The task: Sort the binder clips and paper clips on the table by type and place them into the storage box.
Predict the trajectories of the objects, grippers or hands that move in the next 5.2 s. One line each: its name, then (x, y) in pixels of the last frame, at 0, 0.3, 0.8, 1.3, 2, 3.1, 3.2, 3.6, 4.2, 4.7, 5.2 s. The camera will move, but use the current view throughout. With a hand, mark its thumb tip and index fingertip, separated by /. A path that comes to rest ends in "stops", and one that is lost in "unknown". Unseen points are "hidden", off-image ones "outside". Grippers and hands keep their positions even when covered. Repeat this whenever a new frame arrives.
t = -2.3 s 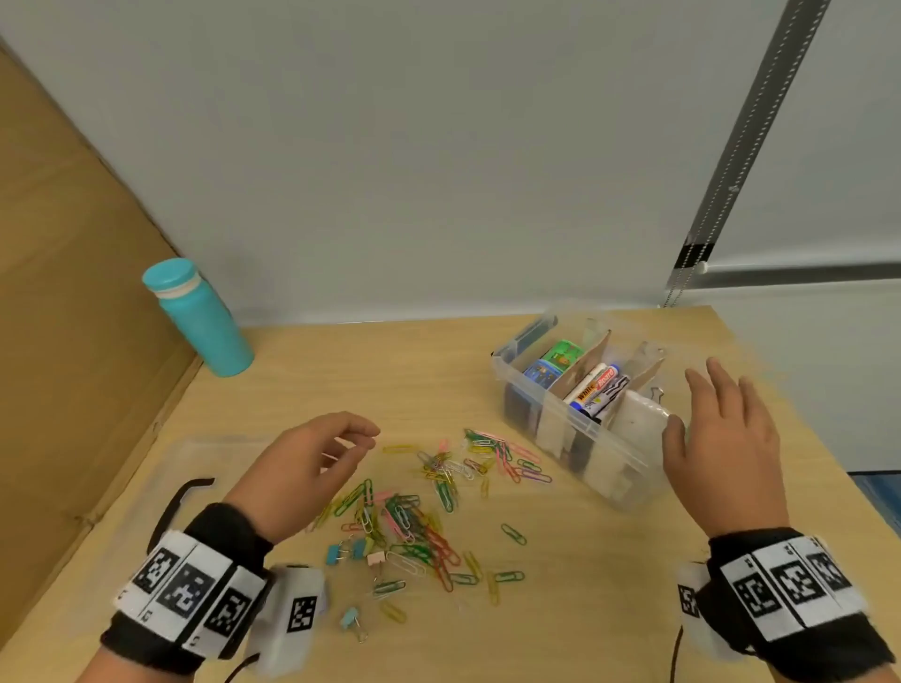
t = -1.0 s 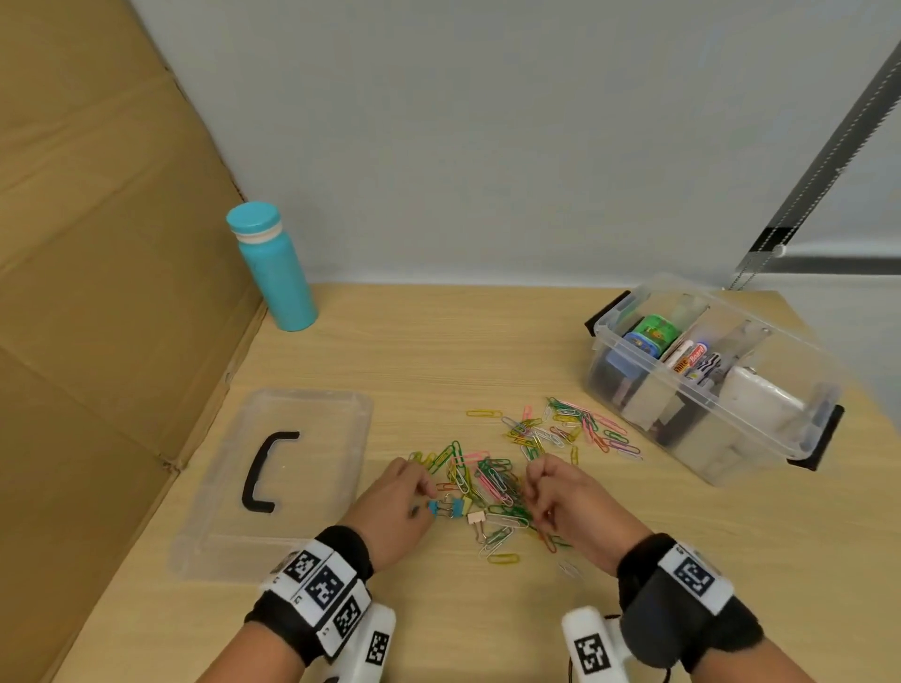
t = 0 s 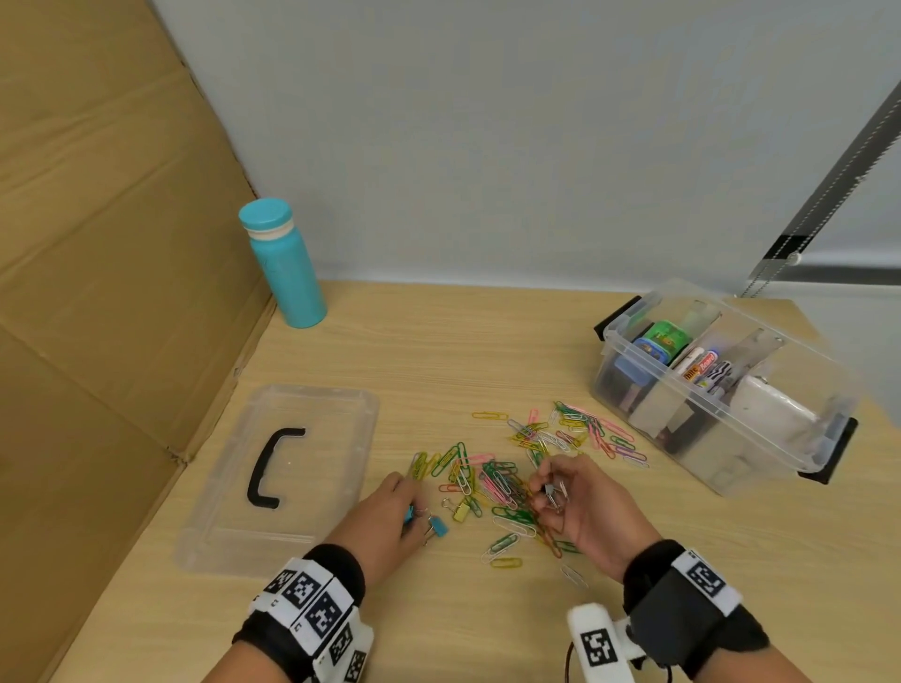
bunch of blue binder clips: (427, 522) (436, 525) (429, 521) (466, 457) (561, 475) hidden hidden hidden hidden hidden hidden
bunch of white and yellow binder clips: (553, 493) (465, 509) (466, 506) (761, 388) hidden hidden hidden hidden hidden hidden hidden
pile of colorful paper clips: (510, 475) (510, 475) (510, 475) (510, 475) (510, 475) (510, 475) (510, 475) (510, 475) (537, 493) (539, 505) (541, 497)
left hand: (428, 515)/(426, 507) (435, 509)/(431, 503) (443, 523)/(430, 504) (485, 463)/(472, 457) (585, 485)/(577, 477) (824, 366)/(832, 353) (807, 381)/(832, 355) (472, 475)/(463, 432) (493, 491)/(493, 437) (529, 479)/(527, 441) (531, 510)/(523, 460)
right hand: (554, 463)/(538, 475) (474, 506)/(468, 507) (463, 512)/(462, 505) (770, 374)/(767, 380) (845, 373)/(821, 350) (849, 400)/(850, 364) (841, 402)/(846, 370) (663, 444)/(639, 413) (601, 482)/(575, 437) (576, 479)/(552, 442) (570, 501)/(558, 460)

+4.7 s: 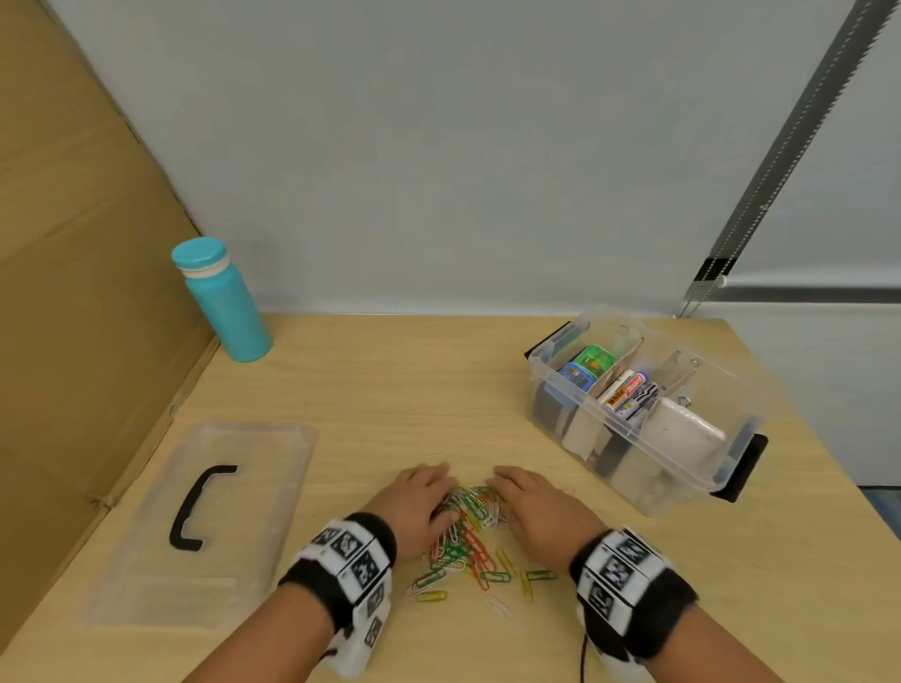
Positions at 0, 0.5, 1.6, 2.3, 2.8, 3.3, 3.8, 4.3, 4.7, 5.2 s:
clear plastic storage box: (641, 413) (641, 413) (641, 413) (641, 413) (577, 401) (528, 397) stops
pile of colorful paper clips: (467, 535) (469, 526) (493, 534) (493, 534) (493, 534) (493, 534) (493, 534) (479, 531) (465, 520) (476, 526)
small bunch of pink and green paper clips: hidden hidden (453, 496) (455, 507) (451, 507) (593, 391) hidden hidden hidden hidden
left hand: (457, 508)/(460, 469) (457, 541)/(453, 489) (459, 503)/(467, 492) (463, 516)/(472, 504) (457, 522)/(469, 507) (590, 401)/(594, 382) (578, 401)/(583, 380) (452, 607)/(436, 504) (449, 536)/(449, 503) (426, 518)/(444, 507)
right hand: (504, 507)/(484, 469) (497, 529)/(488, 488) (592, 449)/(590, 444) (699, 412)/(668, 412) (663, 411)/(690, 379) (618, 401)/(630, 366) (622, 402)/(632, 368) (496, 591)/(512, 492) (479, 530)/(474, 501) (521, 520)/(500, 512)

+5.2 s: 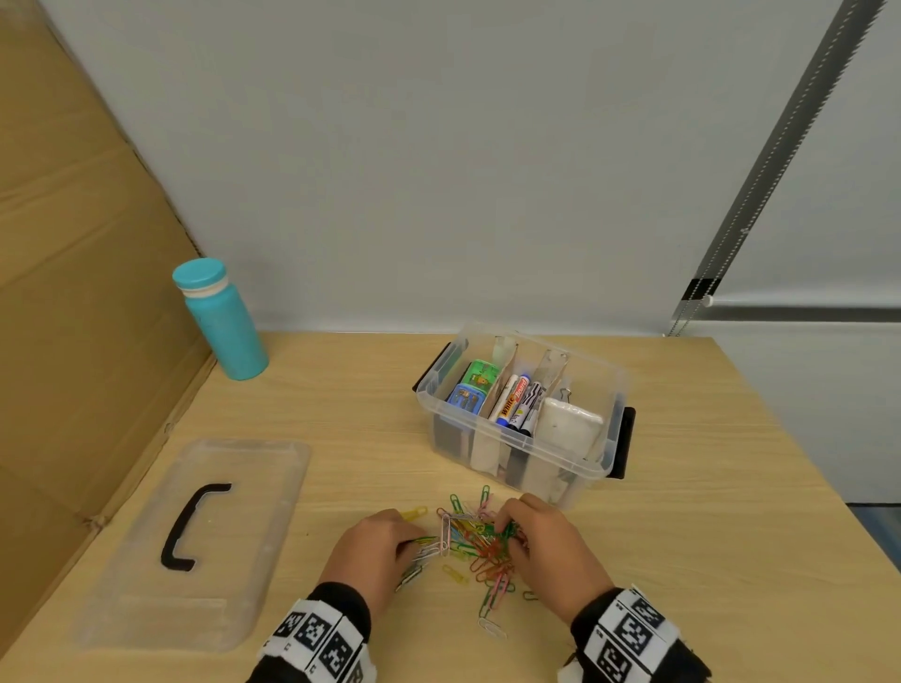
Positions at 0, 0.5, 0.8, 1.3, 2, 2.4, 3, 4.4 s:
pile of colorful paper clips: (469, 544) (484, 560) (484, 560) (484, 560) (484, 560) (484, 560) (464, 551) (474, 557)
bunch of green and yellow paper clips: (503, 532) (564, 431) (604, 392) hidden hidden hidden hidden hidden
small bunch of green paper clips: (418, 545) (410, 531) (409, 534) (411, 534) (587, 429) hidden hidden hidden
left hand: (419, 536)/(438, 525) (417, 534)/(433, 518) (412, 538)/(430, 523) (415, 543)/(435, 525) (578, 424)/(591, 410) (582, 412)/(587, 408) (432, 606)/(401, 522) (424, 517)/(432, 505)
right hand: (514, 537)/(493, 530) (573, 446)/(568, 431) (614, 397)/(608, 385) (574, 421)/(542, 420) (614, 446)/(620, 404) (614, 446)/(619, 405) (496, 616)/(533, 525) (530, 493)/(517, 477)

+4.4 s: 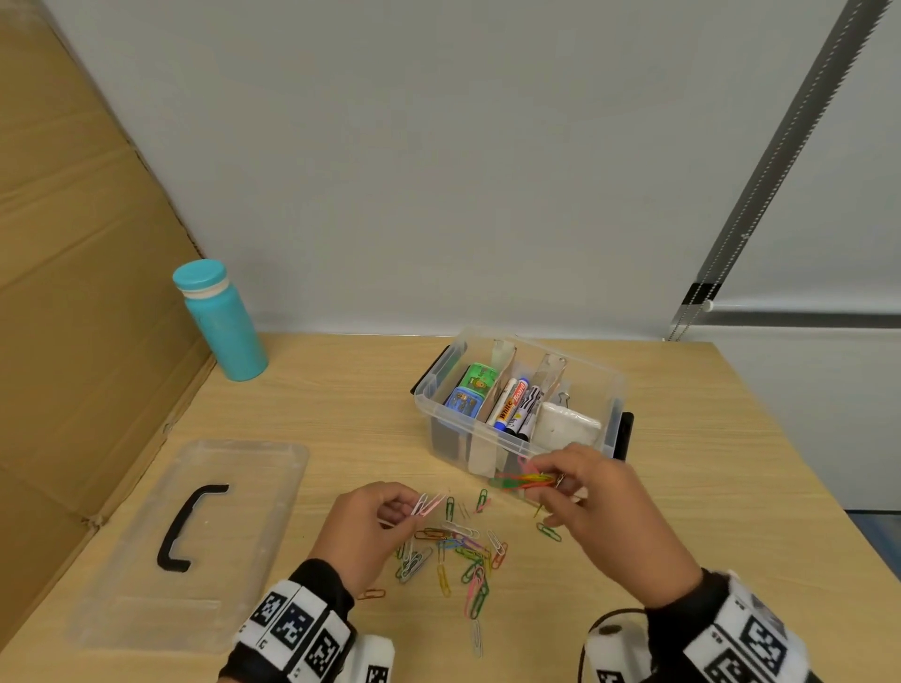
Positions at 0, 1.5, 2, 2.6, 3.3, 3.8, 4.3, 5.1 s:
pile of colorful paper clips: (450, 555) (450, 555) (450, 555) (453, 553) (446, 538) stops
small bunch of white and pink paper clips: (424, 506) (585, 421) hidden hidden hidden hidden hidden hidden
small bunch of red and yellow paper clips: hidden hidden hidden hidden hidden (429, 529) (401, 525) (414, 519)
small bunch of pink paper clips: hidden hidden hidden hidden hidden (469, 533) (518, 544) hidden
left hand: (420, 521)/(428, 509) (575, 428)/(575, 422) (454, 452)/(456, 428) (432, 576)/(423, 504) (427, 537)/(422, 517) (423, 541)/(419, 524) (402, 526)/(420, 520) (406, 524)/(424, 536)
right hand: (525, 497)/(513, 481) (603, 465)/(597, 433) (566, 498)/(559, 481) (452, 617)/(493, 516) (439, 559)/(459, 520) (469, 536)/(465, 531) (508, 513)/(504, 528) (579, 409)/(568, 423)

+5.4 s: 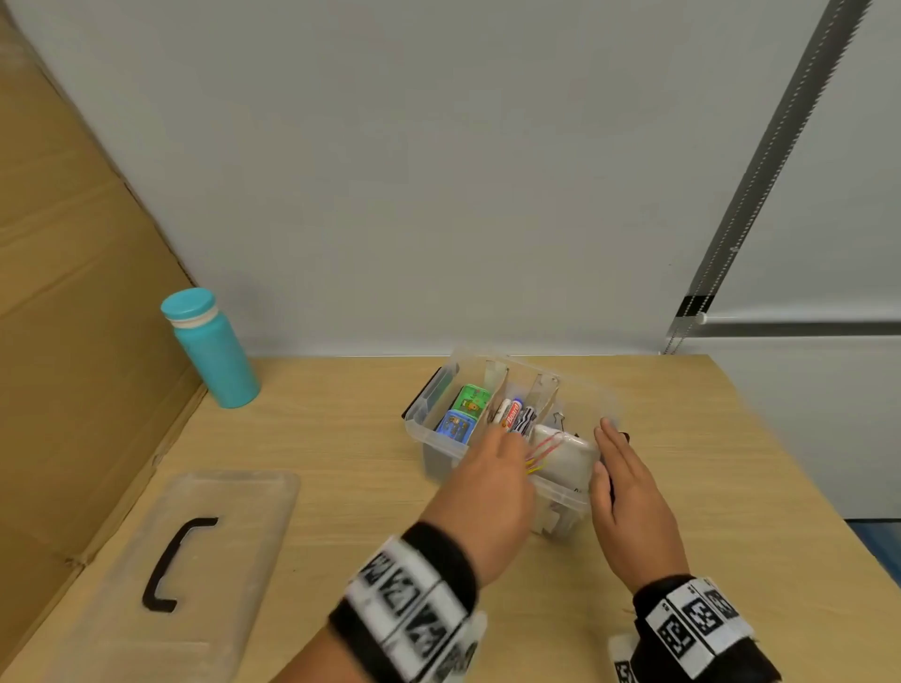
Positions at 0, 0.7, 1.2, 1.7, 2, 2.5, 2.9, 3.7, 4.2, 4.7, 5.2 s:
pile of colorful paper clips: (445, 564) (445, 564) (445, 564) (445, 564) (445, 564) (442, 550) (451, 539) stops
small bunch of mixed paper clips: hidden hidden hidden hidden (472, 573) (462, 564) (455, 557) (467, 573) hidden hidden hidden
left hand: (515, 464)/(528, 457) (470, 453)/(499, 418) (375, 643)/(377, 614) (380, 602)/(393, 602) (378, 550)/(397, 538) (434, 547)/(417, 537) (419, 540)/(411, 530) (412, 543)/(410, 579) (419, 609)/(415, 607) (414, 589)/(411, 594) (392, 518)/(396, 531)
right hand: (597, 467)/(593, 428) (604, 471)/(599, 430) (442, 635)/(457, 584) (464, 598)/(455, 587) (474, 585)/(460, 580) (434, 564)/(450, 552) (453, 559)/(461, 569) (465, 566)/(468, 560) (487, 549)/(489, 565) (447, 598)/(434, 592) (448, 617)/(456, 585)

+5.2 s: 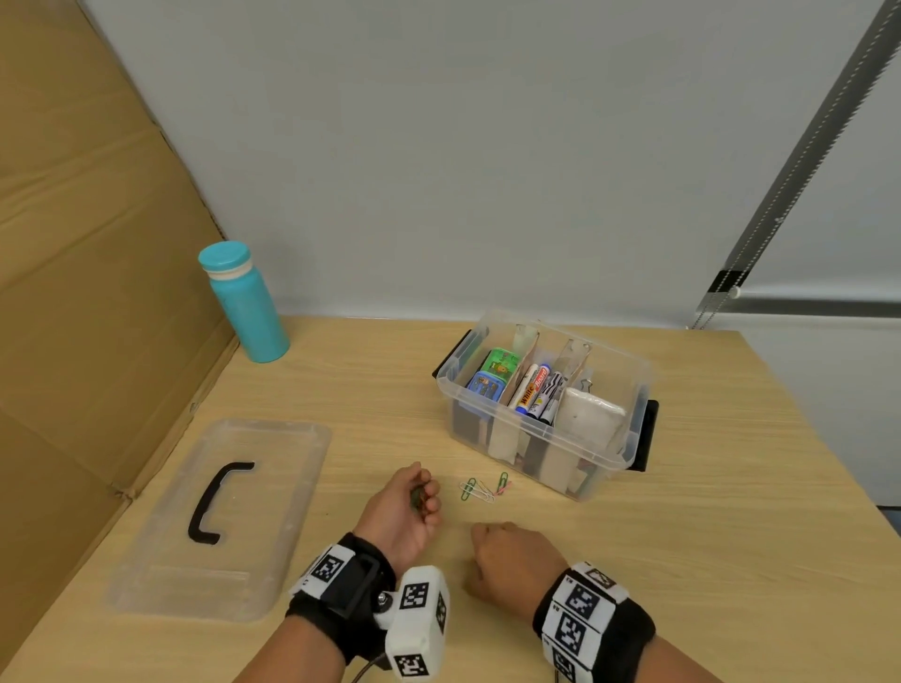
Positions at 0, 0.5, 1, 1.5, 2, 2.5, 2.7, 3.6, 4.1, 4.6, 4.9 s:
pile of colorful paper clips: (483, 489) (484, 486) (460, 511) (437, 507) (413, 504) (386, 499) (385, 500) (405, 497) (432, 492) hidden hidden
small bunch of mixed paper clips: hidden (556, 529) (492, 474) (510, 493) (531, 515) hidden hidden hidden hidden hidden hidden
left hand: (423, 469)/(427, 480) (480, 491)/(463, 473) (457, 516)/(448, 510) (442, 512)/(439, 496) (439, 498)/(439, 493) (386, 495)/(388, 513) (385, 496)/(388, 513) (403, 493)/(404, 507) (427, 493)/(431, 511) (592, 408)/(591, 391) (599, 431)/(585, 425)
right hand: (474, 563)/(481, 536) (545, 493)/(530, 514) (486, 478)/(500, 462) (511, 477)/(499, 468) (514, 489)/(503, 494) (483, 477)/(485, 474) (480, 490)/(485, 487) (567, 412)/(573, 425) (618, 412)/(627, 378) (632, 415)/(642, 371) (636, 417)/(642, 373)

